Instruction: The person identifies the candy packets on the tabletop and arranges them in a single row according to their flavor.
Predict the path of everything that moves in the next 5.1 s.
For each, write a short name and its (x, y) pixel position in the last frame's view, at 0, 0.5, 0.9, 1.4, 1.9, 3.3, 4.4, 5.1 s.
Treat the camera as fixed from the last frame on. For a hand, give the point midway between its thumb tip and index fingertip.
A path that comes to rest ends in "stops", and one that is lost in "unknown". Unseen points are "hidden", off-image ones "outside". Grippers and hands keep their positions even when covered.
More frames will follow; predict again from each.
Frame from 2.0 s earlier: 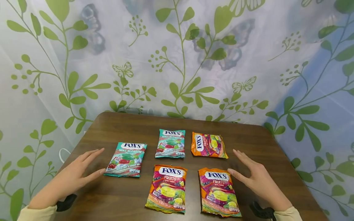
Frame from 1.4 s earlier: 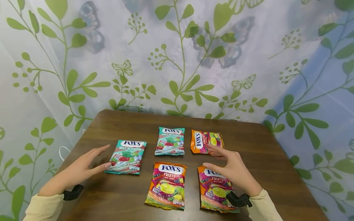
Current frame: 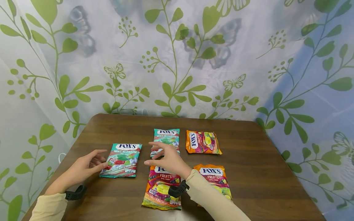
teal Fox's mint candy packet: (122, 160) (122, 160) (121, 161) (121, 160) (121, 160) (114, 145) (103, 131) (103, 131)
left hand: (109, 159) (111, 158) (114, 158) (116, 159) (116, 159) (108, 145) (96, 130) (95, 130)
right hand: (149, 153) (140, 154) (136, 156) (135, 157) (134, 157) (126, 145) (115, 132) (114, 133)

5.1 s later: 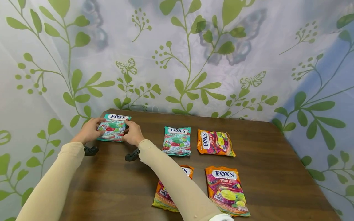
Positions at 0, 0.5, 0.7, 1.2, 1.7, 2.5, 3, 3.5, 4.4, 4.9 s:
left hand: (106, 126) (106, 127) (106, 127) (106, 127) (106, 125) (125, 119) (135, 123) (148, 129) (162, 137) (166, 138)
right hand: (125, 129) (124, 130) (124, 130) (123, 130) (126, 129) (137, 131) (143, 133) (156, 136) (185, 134) (190, 137)

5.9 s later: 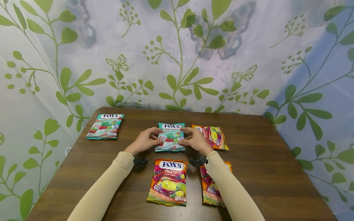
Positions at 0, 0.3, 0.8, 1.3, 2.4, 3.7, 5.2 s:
teal Fox's mint candy packet: (170, 137) (170, 137) (171, 138) (171, 138) (168, 137) (148, 127) (139, 128)
left hand: (164, 136) (165, 136) (165, 136) (165, 137) (162, 135) (141, 126) (133, 127)
right hand: (182, 135) (182, 136) (182, 137) (182, 137) (179, 135) (158, 126) (149, 127)

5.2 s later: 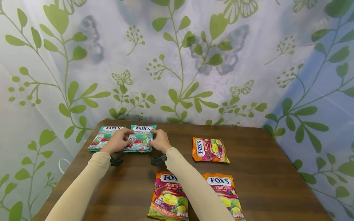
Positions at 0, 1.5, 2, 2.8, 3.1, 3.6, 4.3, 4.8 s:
left hand: (135, 137) (135, 139) (134, 139) (136, 138) (141, 134) (151, 151) (166, 161) (167, 168)
right hand: (150, 138) (150, 140) (150, 140) (151, 140) (156, 139) (172, 150) (194, 159) (191, 175)

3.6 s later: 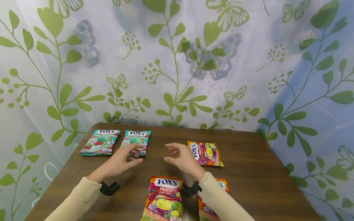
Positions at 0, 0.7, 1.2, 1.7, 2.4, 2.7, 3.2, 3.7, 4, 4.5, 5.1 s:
orange Fox's fruits candy packet: (163, 200) (163, 200) (163, 200) (163, 200) (164, 200) (163, 200) (164, 200) (164, 199) (165, 198) (166, 183) (165, 160)
left hand: (145, 154) (160, 164) (161, 172) (157, 179) (158, 183) (157, 190) (157, 192) (158, 192) (158, 191) (160, 177) (160, 154)
right hand: (167, 153) (188, 163) (186, 178) (182, 189) (179, 193) (177, 193) (178, 194) (177, 194) (178, 193) (180, 178) (178, 156)

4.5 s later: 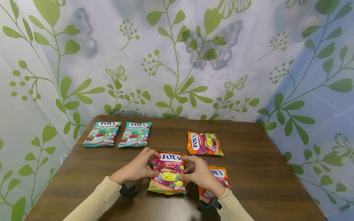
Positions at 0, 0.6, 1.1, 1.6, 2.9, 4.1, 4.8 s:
orange Fox's fruits candy packet: (168, 173) (167, 151) (167, 140) (168, 135) stops
left hand: (162, 167) (161, 145) (162, 136) (164, 130) (163, 133) (164, 134) (178, 135)
right hand: (181, 168) (179, 147) (179, 137) (180, 132) (178, 134) (178, 134) (187, 135)

